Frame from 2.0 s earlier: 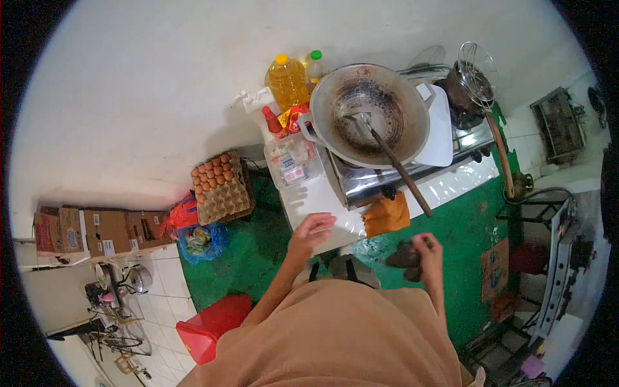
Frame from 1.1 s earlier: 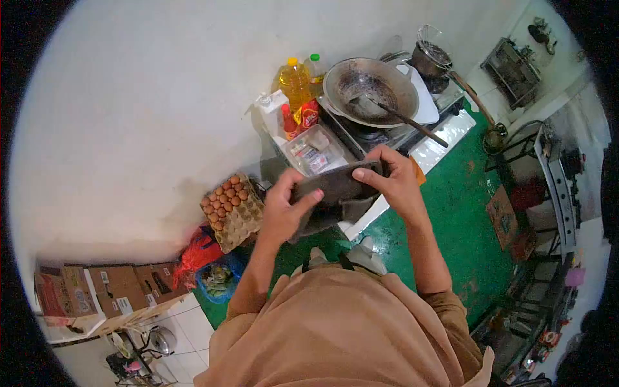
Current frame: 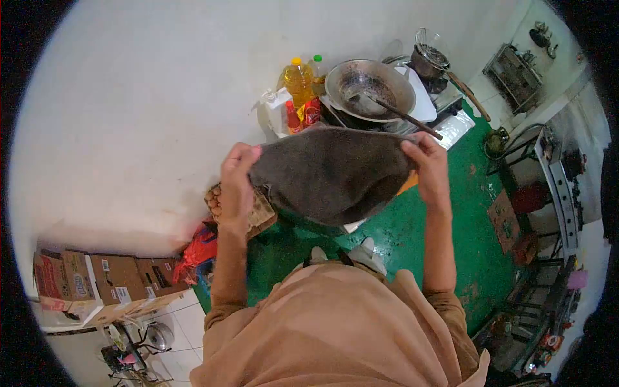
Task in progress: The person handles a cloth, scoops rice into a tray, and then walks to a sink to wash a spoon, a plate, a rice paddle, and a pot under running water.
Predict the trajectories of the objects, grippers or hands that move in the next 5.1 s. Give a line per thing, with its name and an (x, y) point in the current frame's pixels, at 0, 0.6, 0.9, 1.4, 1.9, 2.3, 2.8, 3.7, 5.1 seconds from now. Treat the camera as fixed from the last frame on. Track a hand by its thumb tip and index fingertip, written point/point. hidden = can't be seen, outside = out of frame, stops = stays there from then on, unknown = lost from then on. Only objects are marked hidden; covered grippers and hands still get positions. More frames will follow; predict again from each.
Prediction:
dark grey cloth: (331, 174) (341, 183) (345, 184) (346, 161) (350, 195) (336, 187) (342, 176) stops
orange cloth: (409, 182) (409, 182) (409, 182) (409, 182) (409, 182) (409, 182) (409, 182) (383, 184) (357, 175)
left hand: (260, 148)/(258, 154) (341, 162)/(337, 134) (322, 170)/(319, 155) (317, 146)/(317, 135) (353, 235)/(351, 231) (316, 183)/(302, 177) (354, 203)/(350, 186) (367, 187)/(369, 186) (365, 195)/(351, 177)
right hand: (404, 143)/(405, 141) (362, 166)/(360, 153) (393, 158)/(392, 150) (394, 135)/(394, 130) (394, 216)/(394, 212) (354, 165)/(358, 154) (384, 191)/(383, 182) (392, 179)/(389, 172) (432, 113)/(433, 120)

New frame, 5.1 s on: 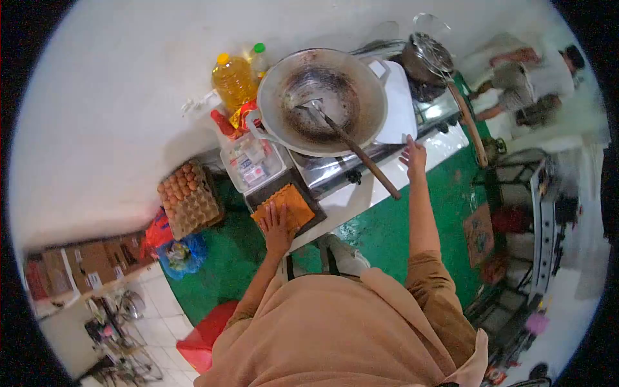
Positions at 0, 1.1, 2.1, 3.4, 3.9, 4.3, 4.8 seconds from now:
orange cloth: (286, 209) (264, 231) hidden hidden hidden hidden hidden
white rectangular plastic lid: (398, 104) (413, 207) (133, 349) (133, 385) (117, 382) (119, 378) (123, 377)
left hand: (298, 226)/(283, 205) (217, 284)/(209, 273) (141, 352)/(142, 352) (135, 386)/outside (121, 384)/(124, 385) (123, 381)/(126, 383) (129, 381)/(130, 380)
right hand: (408, 136)/(410, 142) (472, 330)/(517, 312) (127, 323)/(131, 320) (116, 364)/(118, 363) (107, 356)/(106, 354) (112, 354)/(107, 350) (110, 352)/(112, 351)

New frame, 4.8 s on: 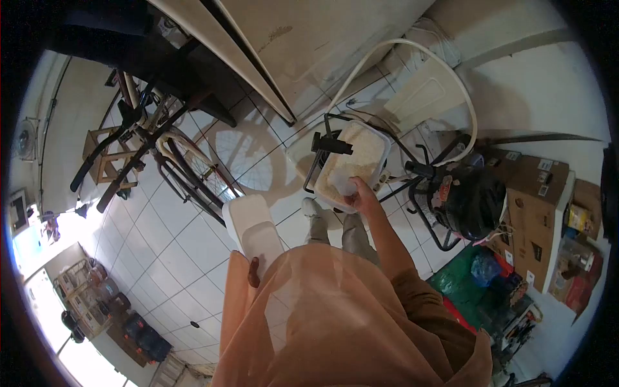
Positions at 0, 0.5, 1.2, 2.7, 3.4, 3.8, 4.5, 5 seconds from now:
white rectangular plastic lid: (253, 232) (254, 232) (262, 224) (359, 165) (357, 167) (357, 181) (307, 214) (361, 166)
clear plastic measuring cup: (345, 186) (349, 186) (354, 194) hidden hidden (380, 211) (355, 171) hidden
left hand: (251, 256)/(252, 251) (243, 253)/(247, 246) (254, 260)/(252, 252) (338, 165)/(331, 155) (332, 172)/(323, 167) (332, 180)/(327, 183) (285, 230)/(279, 235) (339, 175)/(331, 170)
right hand: (352, 178)/(348, 181) (347, 188)/(356, 169) (358, 207)/(364, 191) (361, 201)/(365, 204) (366, 198)/(367, 199) (391, 201)/(385, 202) (361, 175)/(365, 169) (368, 189)/(375, 179)

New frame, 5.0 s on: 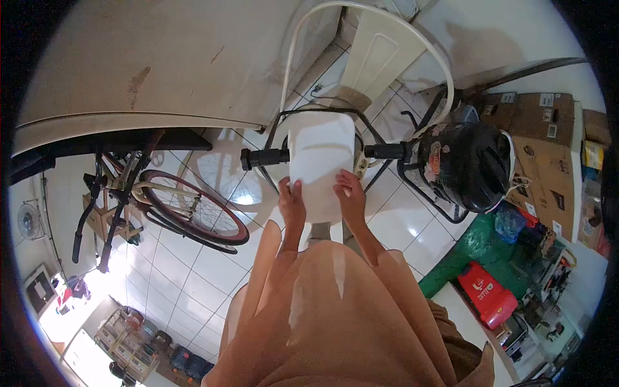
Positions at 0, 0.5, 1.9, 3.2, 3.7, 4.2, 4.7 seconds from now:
white rectangular plastic lid: (321, 164) (323, 168) (319, 165) (319, 156) (319, 160) (323, 159) (304, 241)
left hand: (297, 182)/(289, 179) (294, 176)/(286, 166) (297, 163)/(287, 168) (299, 164)/(282, 158) (295, 164)/(284, 160) (301, 172)/(289, 172) (285, 267)/(276, 263)
right hand: (337, 187)/(344, 174) (338, 194)/(348, 182) (350, 118)/(351, 118) (345, 119)/(347, 116) (344, 127)/(353, 117) (350, 144)/(355, 136) (330, 183)/(332, 168)

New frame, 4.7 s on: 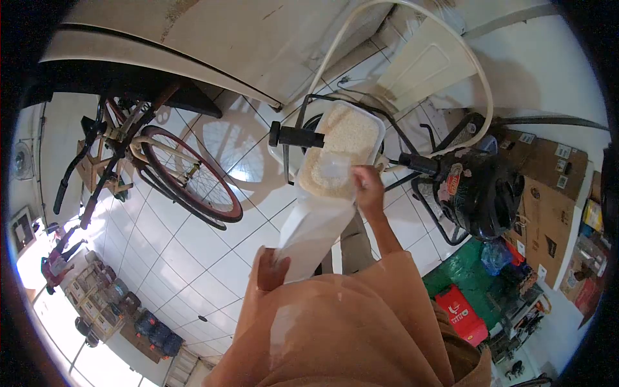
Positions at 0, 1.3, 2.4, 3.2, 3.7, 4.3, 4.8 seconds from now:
white rectangular plastic lid: (311, 235) (291, 217) (344, 157) (342, 157) (342, 157) (343, 153) (338, 152)
left hand: (286, 259)/(277, 252) (273, 245)/(265, 243) (317, 151)/(310, 146) (314, 145)/(309, 150) (313, 148)/(309, 149) (314, 143)/(310, 149) (312, 144)/(304, 146)
right hand: (350, 179)/(356, 165) (344, 180)/(344, 166) (367, 161)/(374, 153) (385, 119)/(383, 123) (336, 101)/(345, 98) (354, 162)/(378, 153) (353, 169)/(371, 161)

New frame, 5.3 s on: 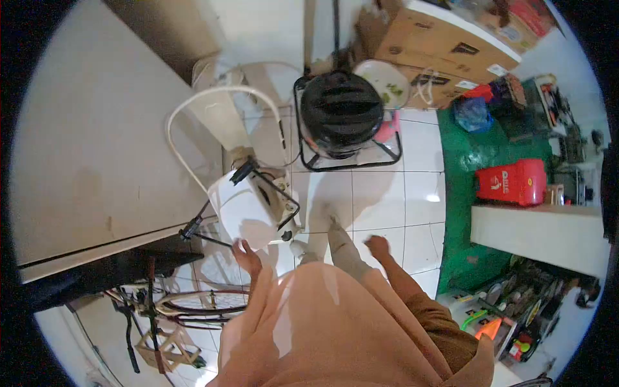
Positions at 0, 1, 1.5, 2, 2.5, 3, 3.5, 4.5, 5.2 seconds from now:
small white plastic piece: hidden (374, 153) (370, 155) (366, 157) (348, 170) (382, 154) (375, 155) hidden hidden
left hand: (243, 241)/(238, 240) (384, 163)/(377, 162) (379, 159)/(369, 156) (386, 162)/(373, 164) (356, 161)/(340, 173) (381, 154)/(371, 158) (382, 153)/(375, 154) (473, 133)/(472, 133) (512, 96)/(512, 97)
right hand: (365, 241)/(369, 243) (476, 177)/(475, 178) (483, 197)/(484, 198) (484, 136)/(483, 136) (391, 121)/(390, 112) (400, 123)/(395, 116) (401, 119)/(391, 105) (516, 164)/(516, 168) (549, 149)/(548, 150)

